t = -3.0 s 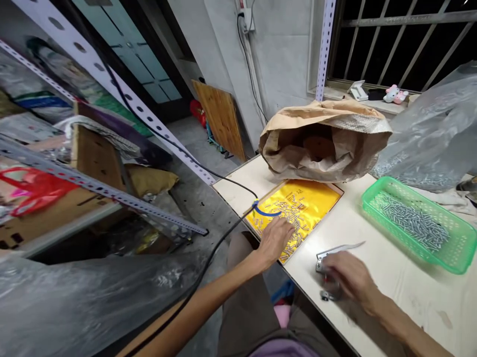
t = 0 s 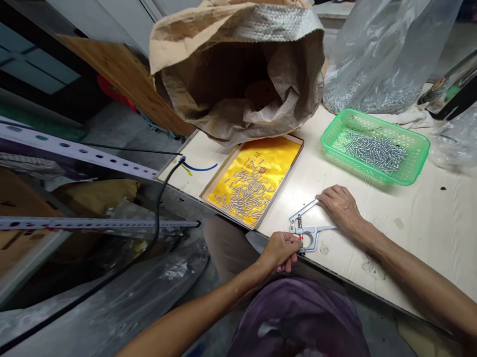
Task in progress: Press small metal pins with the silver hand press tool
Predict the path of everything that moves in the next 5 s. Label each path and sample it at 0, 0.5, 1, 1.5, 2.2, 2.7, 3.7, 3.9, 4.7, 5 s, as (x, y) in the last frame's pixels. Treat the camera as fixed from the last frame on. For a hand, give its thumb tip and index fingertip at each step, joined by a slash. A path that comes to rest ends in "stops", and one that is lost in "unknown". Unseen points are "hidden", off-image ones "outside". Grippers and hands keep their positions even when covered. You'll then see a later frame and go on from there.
silver hand press tool: (309, 226) (313, 230) (327, 230) (325, 225) (301, 217) (299, 216) (307, 214) (309, 216) stops
small metal pin: hidden hidden hidden hidden hidden hidden hidden (296, 214) (299, 224) (299, 223)
left hand: (301, 243)/(303, 247) (306, 242)/(303, 247) (324, 242)/(328, 217) (324, 229)/(323, 223) (342, 258)/(339, 233) (339, 248)/(340, 232) (272, 191)/(275, 194) (290, 215)/(292, 218) (298, 225)/(296, 228) (298, 225)/(296, 228)
right hand: (318, 201)/(319, 201) (328, 218)/(329, 216) (328, 238)/(327, 219) (333, 225)/(334, 230) (326, 198)/(324, 198) (279, 216)/(277, 219) (325, 224)/(322, 226) (330, 224)/(324, 225) stops

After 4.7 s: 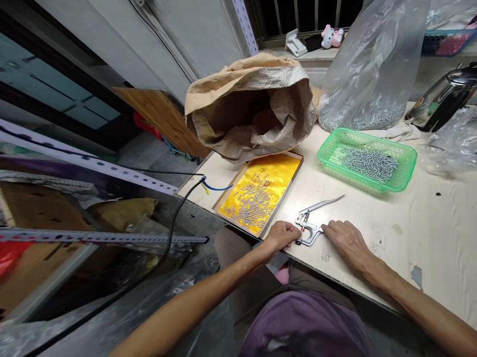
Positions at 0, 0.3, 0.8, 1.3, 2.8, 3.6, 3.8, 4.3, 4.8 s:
silver hand press tool: (312, 225) (312, 225) (311, 228) (309, 229) (304, 225) (301, 222) (301, 224) (302, 231) (305, 228)
left hand: (299, 233)/(298, 236) (300, 233)/(298, 236) (299, 238)/(298, 241) (299, 239)/(298, 243) (332, 245)/(334, 228) (337, 256)/(336, 240) (308, 227)/(312, 224) (269, 193)/(270, 197) (293, 232)/(293, 237)
right hand: (332, 231)/(323, 232) (332, 231)/(324, 231) (324, 234)/(322, 221) (327, 236)/(322, 204) (331, 211)/(328, 207) (285, 230)/(287, 234) (301, 195)/(299, 197) (335, 213)/(332, 210) (325, 235)/(325, 240)

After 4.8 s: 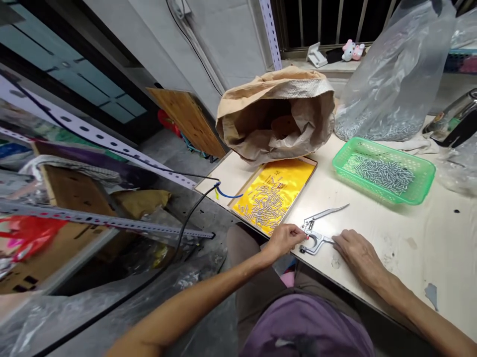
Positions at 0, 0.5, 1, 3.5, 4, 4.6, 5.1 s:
silver hand press tool: (317, 233) (316, 234) (316, 235) hidden hidden (305, 239) (318, 233)

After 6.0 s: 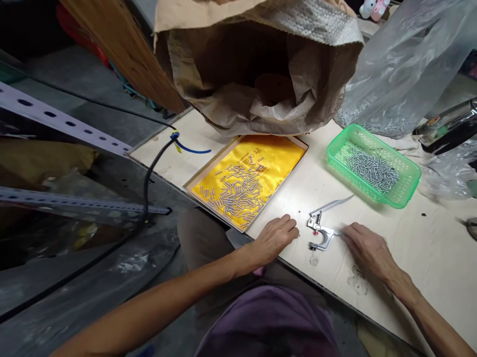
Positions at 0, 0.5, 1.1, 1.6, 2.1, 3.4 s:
silver hand press tool: (324, 228) (313, 228) (287, 226) (291, 228) stops
left hand: (295, 235)/(291, 238) (287, 162)/(289, 159) (262, 167)/(260, 170) (262, 169)/(265, 171) (287, 231)/(283, 233) (282, 240)/(281, 245)
right hand: (345, 233)/(343, 238) (335, 233)/(330, 238) (309, 232)/(306, 238) (315, 233)/(311, 237) (319, 234)/(314, 236) (315, 239)/(312, 203)

